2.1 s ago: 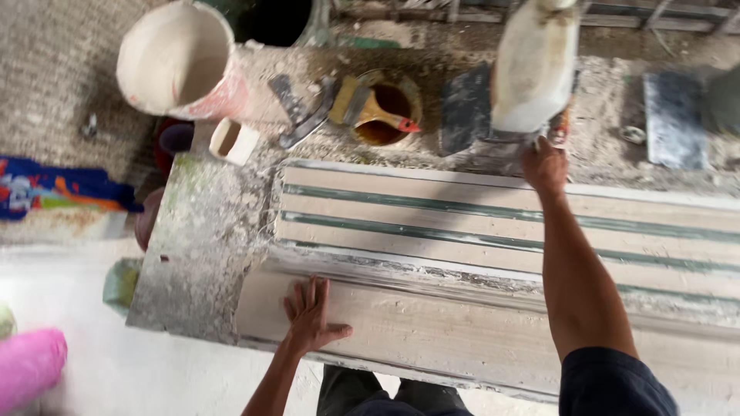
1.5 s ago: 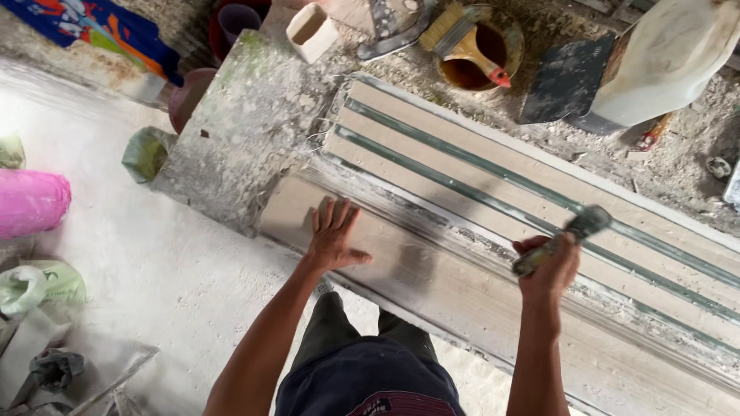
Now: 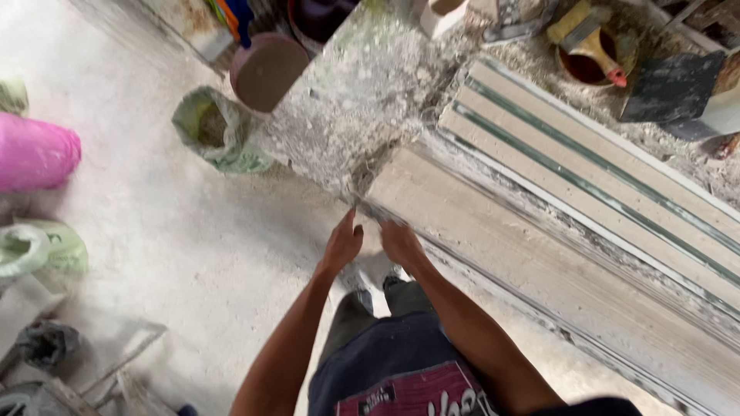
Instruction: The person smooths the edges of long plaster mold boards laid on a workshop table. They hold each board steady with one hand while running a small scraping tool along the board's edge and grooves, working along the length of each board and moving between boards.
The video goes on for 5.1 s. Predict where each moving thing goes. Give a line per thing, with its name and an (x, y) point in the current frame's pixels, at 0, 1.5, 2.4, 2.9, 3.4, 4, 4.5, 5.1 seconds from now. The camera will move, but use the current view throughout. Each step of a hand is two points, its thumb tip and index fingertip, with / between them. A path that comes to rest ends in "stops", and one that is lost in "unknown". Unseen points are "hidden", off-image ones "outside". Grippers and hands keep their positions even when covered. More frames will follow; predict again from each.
small metal scraper: (384, 220) (358, 206) (401, 223) (382, 210) (388, 204) (369, 195) (369, 191) (359, 193)
left hand: (361, 226)/(355, 205) (344, 206)/(337, 189) (356, 206)/(349, 188) (356, 203)/(345, 183) (353, 205)/(341, 184) (358, 209)/(348, 191) (358, 205)/(347, 187) (356, 197)/(345, 179)
right hand: (384, 225)/(387, 231) (367, 216)/(369, 208) (392, 227)/(393, 212) (373, 213)/(379, 204) (390, 205)/(391, 203) (384, 208)/(388, 206) (383, 199)/(386, 198) (371, 209)/(362, 185)

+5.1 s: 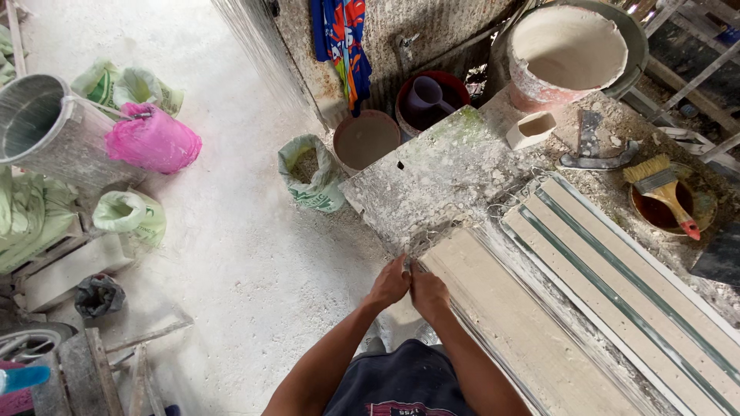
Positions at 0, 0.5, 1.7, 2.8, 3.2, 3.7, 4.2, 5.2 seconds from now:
small metal scraper: (410, 269) (451, 306) (428, 305) (411, 305) (397, 318) (376, 333) (405, 303) (399, 311)
left hand: (406, 272)/(402, 253) (410, 263)/(412, 245) (434, 272)/(438, 268) (419, 282)/(418, 280) (412, 295)/(413, 298) (410, 298)/(409, 298) (406, 296)/(407, 297) (411, 292)/(411, 299)
right hand: (417, 288)/(415, 263) (454, 315)/(456, 311) (426, 297)/(433, 295) (404, 305)/(398, 312) (392, 309)/(388, 315) (371, 317)/(366, 326) (400, 295)/(399, 300) (394, 309)/(389, 314)

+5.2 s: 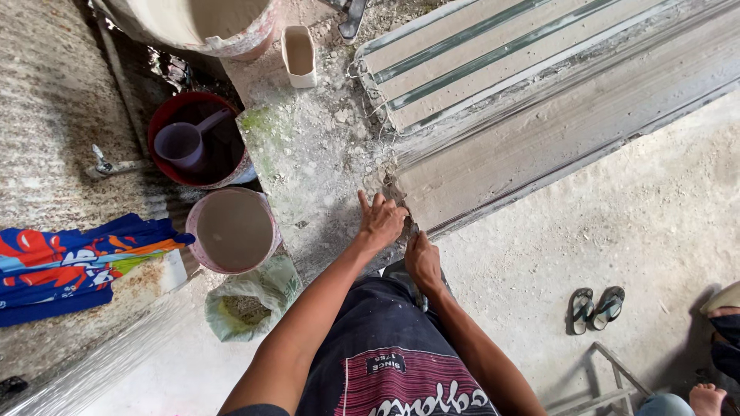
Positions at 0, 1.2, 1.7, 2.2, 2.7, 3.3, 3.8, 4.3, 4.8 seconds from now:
small metal scraper: (414, 231) (408, 223) (413, 239) (413, 241) (414, 237) (415, 235) (419, 230) (402, 244) (431, 233)
left hand: (400, 216)/(405, 216) (415, 195)/(420, 198) (412, 201)/(411, 197) (404, 204)/(400, 205) (407, 201)/(404, 203) (407, 196)/(406, 198) (406, 197)/(403, 201) (397, 199)/(397, 202) (415, 216)/(414, 218)
right hand: (412, 237)/(414, 242) (405, 225)/(412, 231) (401, 222)/(409, 226) (404, 215)/(412, 218) (405, 210)/(410, 219) (406, 204)/(411, 216) (407, 199)/(414, 212) (395, 203)/(394, 225) (417, 204)/(420, 212)

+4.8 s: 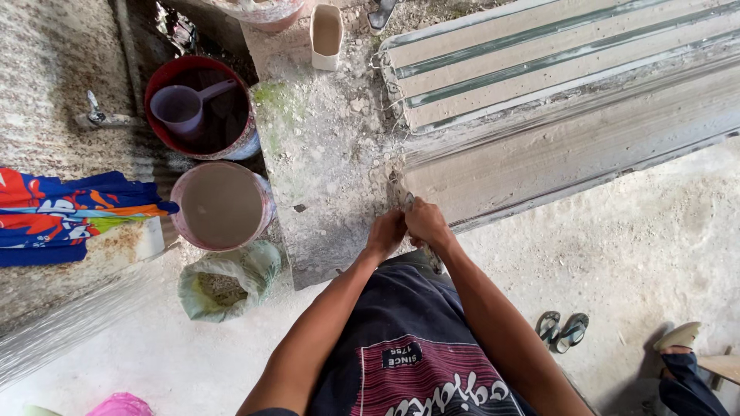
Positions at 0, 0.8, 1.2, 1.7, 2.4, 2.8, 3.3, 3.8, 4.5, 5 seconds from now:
small metal scraper: (423, 238) (413, 241) (417, 229) (414, 235) (467, 292) (403, 272) (400, 266) (399, 260) (395, 237) (384, 232)
left hand: (409, 219)/(407, 221) (396, 208)/(402, 199) (394, 184)/(397, 180) (394, 184)/(394, 186) (401, 215)/(389, 213) (406, 207)/(404, 203) (401, 211)/(402, 198) (399, 212)/(401, 196) (395, 205)/(406, 194) (384, 193)/(393, 191)
right hand: (413, 208)/(415, 216) (402, 203)/(410, 207) (408, 228)/(404, 217) (393, 200)/(401, 203) (434, 265)/(434, 248) (397, 286)/(401, 266) (395, 283)/(402, 260) (390, 269)/(396, 251) (387, 259)/(391, 240) (373, 248)/(378, 223)

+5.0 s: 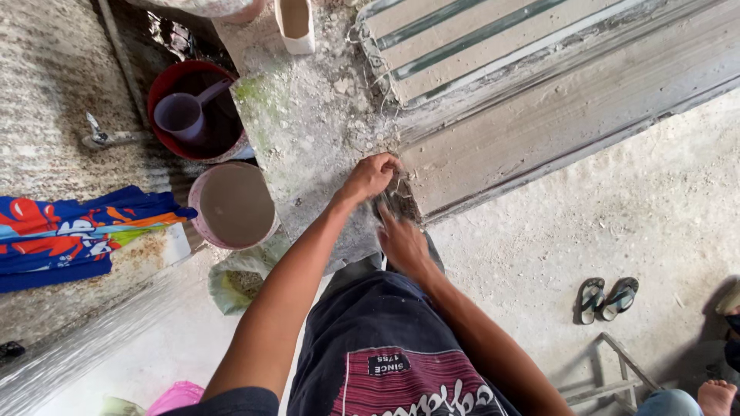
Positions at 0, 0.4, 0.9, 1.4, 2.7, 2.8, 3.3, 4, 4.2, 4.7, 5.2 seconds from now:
small metal scraper: (391, 211) (409, 215) (410, 216) (410, 230) (413, 214) (414, 217) (415, 216) (403, 243) (366, 180) (390, 174) (390, 193)
left hand: (389, 171)/(398, 168) (386, 187)/(396, 170) (393, 192)/(395, 164) (379, 179)/(381, 158) (408, 206)/(411, 214) (407, 205)/(412, 213) (390, 187)/(385, 176) (452, 197)/(438, 197) (461, 200)/(445, 200) (467, 197)/(452, 197) (454, 191)/(442, 187)
right hand: (381, 230)/(383, 204) (404, 240)/(407, 216) (410, 236)/(399, 213) (404, 245)/(407, 222) (412, 184)/(403, 198) (408, 185)/(397, 197) (422, 242)/(419, 216) (388, 244)/(388, 231) (375, 203)/(374, 193) (388, 198)/(392, 173) (377, 215)/(382, 184)

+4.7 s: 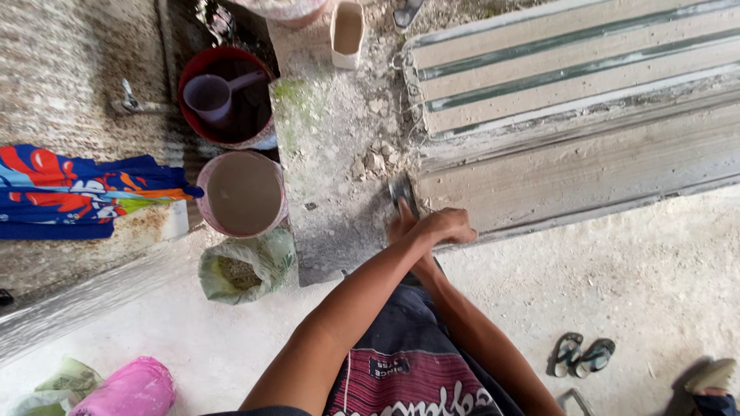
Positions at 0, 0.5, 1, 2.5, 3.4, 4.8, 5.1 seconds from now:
small metal scraper: (402, 199) (400, 218) (401, 199) (385, 206) (393, 212) (443, 215) (410, 217)
left hand: (472, 236)/(457, 233) (461, 228)/(449, 221) (389, 140)/(383, 129) (341, 223)/(328, 216) (357, 239)/(348, 233) (395, 222)/(389, 216) (394, 224)/(388, 216)
right hand: (396, 221)/(404, 199) (383, 237)/(393, 208) (395, 213)/(388, 191) (394, 212)/(372, 201) (412, 227)/(390, 210) (455, 227)/(443, 211) (437, 226)/(422, 214)

